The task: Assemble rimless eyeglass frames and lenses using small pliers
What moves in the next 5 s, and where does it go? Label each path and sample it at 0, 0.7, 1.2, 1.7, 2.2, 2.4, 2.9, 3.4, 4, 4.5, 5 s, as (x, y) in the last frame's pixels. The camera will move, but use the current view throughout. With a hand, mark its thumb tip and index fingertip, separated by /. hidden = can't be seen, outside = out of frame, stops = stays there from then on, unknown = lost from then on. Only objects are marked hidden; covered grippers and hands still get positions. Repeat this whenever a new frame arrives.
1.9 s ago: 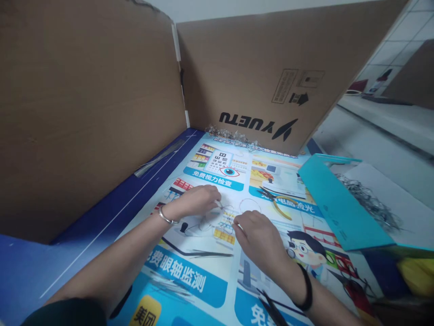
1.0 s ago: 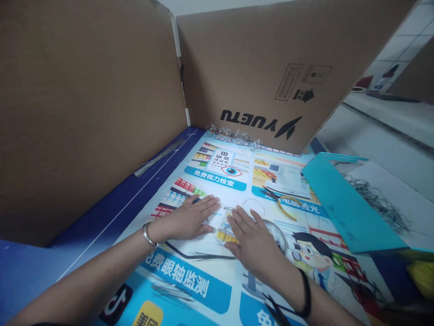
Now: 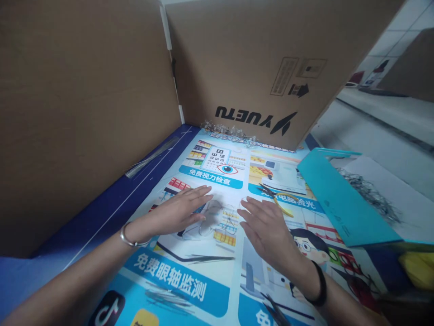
left hand: (203, 216)/(215, 197) (232, 238)/(241, 217) (227, 240)/(238, 225) (222, 235)/(230, 233) (221, 234)/(228, 232) (222, 234)/(229, 232) (217, 219)/(224, 220) (211, 222)/(223, 207) (212, 224)/(218, 208) (213, 223)/(222, 210) (221, 222)/(236, 208)
right hand: (244, 221)/(237, 212) (248, 219)/(241, 217) (247, 219)/(235, 213) (243, 221)/(232, 217) (241, 221)/(235, 222) (241, 219)/(237, 221) (241, 219)/(232, 217) (235, 216)/(228, 211) (238, 214)/(233, 214) (242, 212)/(233, 207) (267, 195)/(262, 192)

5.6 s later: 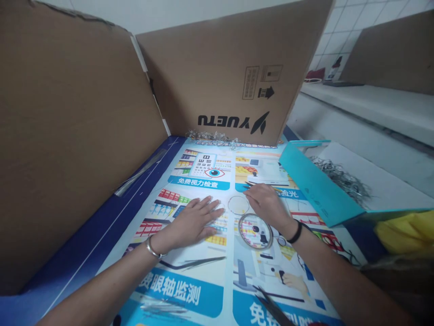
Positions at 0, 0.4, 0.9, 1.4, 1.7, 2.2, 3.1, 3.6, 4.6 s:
left hand: (217, 233)/(224, 212) (218, 234)/(224, 210) (218, 227)/(222, 205) (211, 212)/(211, 193) (181, 195)/(185, 188) (179, 241)/(179, 237) (174, 267)/(171, 272) (181, 262)/(176, 267) (184, 257)/(183, 261)
right hand: (249, 195)/(244, 195) (249, 195)/(245, 195) (249, 196)/(245, 195) (248, 197)/(244, 197) (247, 197)/(244, 197) (247, 198)/(244, 197) (242, 201)/(239, 198) (218, 261)/(219, 263) (220, 257)/(219, 266)

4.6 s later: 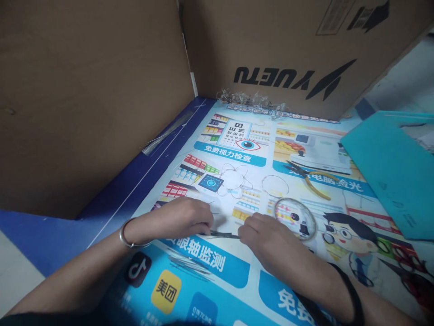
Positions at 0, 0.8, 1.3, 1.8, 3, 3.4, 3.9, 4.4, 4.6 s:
yellow-handled pliers: (306, 175) (306, 175) (306, 175) (306, 175) (306, 175) (306, 175) (311, 174) (329, 154) (400, 141)
bunch of long metal strips: (222, 235) (229, 242) stops
left hand: (212, 228)/(210, 231) (206, 211)/(203, 212) (189, 177)/(192, 177) (195, 173)/(194, 177) (193, 177)/(200, 179) (195, 176)/(197, 178) (195, 169)/(195, 172) (196, 170)/(194, 171) (196, 169)/(195, 168)
right hand: (249, 235)/(247, 244) (256, 240)/(247, 246) (256, 241)/(246, 245) (251, 240)/(246, 245) (255, 238)/(257, 245) (339, 178)/(337, 184) (323, 179)/(314, 175) (335, 162)/(331, 161) (367, 149)/(358, 147)

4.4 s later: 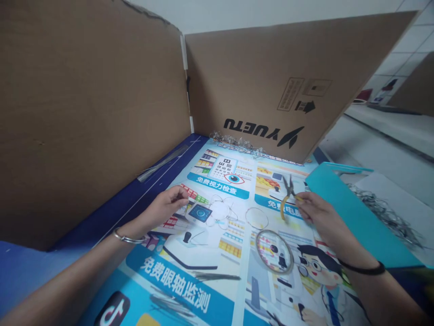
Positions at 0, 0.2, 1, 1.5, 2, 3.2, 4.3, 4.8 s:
yellow-handled pliers: (290, 194) (320, 191) (339, 195) (273, 224) (264, 233) (259, 230) (256, 237) (255, 237)
thin silver wire frame piece: hidden hidden (241, 207) (241, 213) (247, 238) (223, 221) (226, 229) (227, 229)
left hand: (188, 200)/(187, 201) (189, 199)/(188, 198) (234, 212)/(238, 216) (237, 213)/(232, 215) (244, 235)/(237, 239) (226, 206)/(221, 213) (230, 216)/(225, 223) (230, 216)/(224, 224)
right hand: (298, 199)/(296, 198) (312, 192)/(308, 189) (337, 192)/(321, 192) (267, 222)/(260, 224) (256, 230)/(249, 234) (257, 232)/(256, 219) (256, 235)/(253, 223) (257, 236)/(253, 223)

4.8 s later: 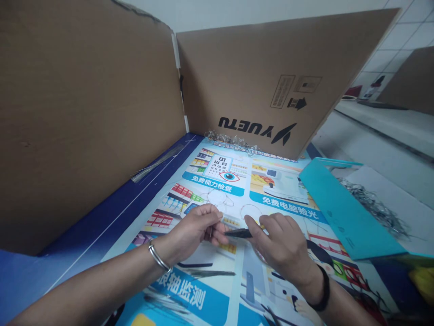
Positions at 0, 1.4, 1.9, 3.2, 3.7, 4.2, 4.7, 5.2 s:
yellow-handled pliers: (249, 233) (246, 234) (247, 230) (234, 241) (234, 241) (234, 242) stops
left hand: (223, 213)/(218, 221) (222, 220)/(224, 225) (216, 213)/(219, 218) (225, 221)/(224, 232) (226, 222)/(221, 234) (226, 223)/(224, 234) (224, 218)/(225, 229) (223, 217)/(228, 222)
right hand: (251, 231)/(246, 219) (243, 239)/(246, 231) (244, 231)/(246, 222) (244, 237)/(235, 226) (245, 239)/(235, 228) (246, 238)/(234, 228) (245, 238)/(236, 228) (241, 245)/(240, 233)

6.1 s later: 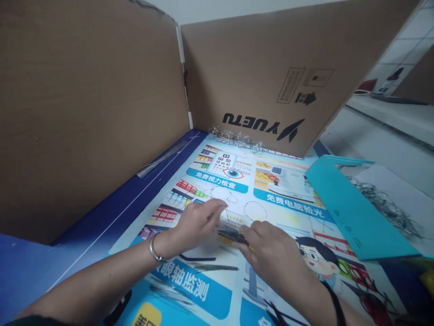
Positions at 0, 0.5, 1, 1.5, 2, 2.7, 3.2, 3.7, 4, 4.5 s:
yellow-handled pliers: (241, 237) (253, 226) (253, 226) (250, 228) stops
thin silver wire frame piece: (226, 216) (229, 218) (226, 224) (223, 226) stops
left hand: (220, 208)/(226, 207) (224, 221)/(228, 227) (201, 190)/(200, 194) (188, 191)/(186, 193) (190, 187)/(188, 190) (185, 195)/(187, 197) (192, 194)/(193, 195) (189, 191)/(195, 194) (188, 192)/(195, 193) (190, 193)/(190, 197)
right hand: (239, 242)/(244, 236) (250, 229)/(248, 220) (248, 230)/(248, 220) (248, 232)/(245, 222) stops

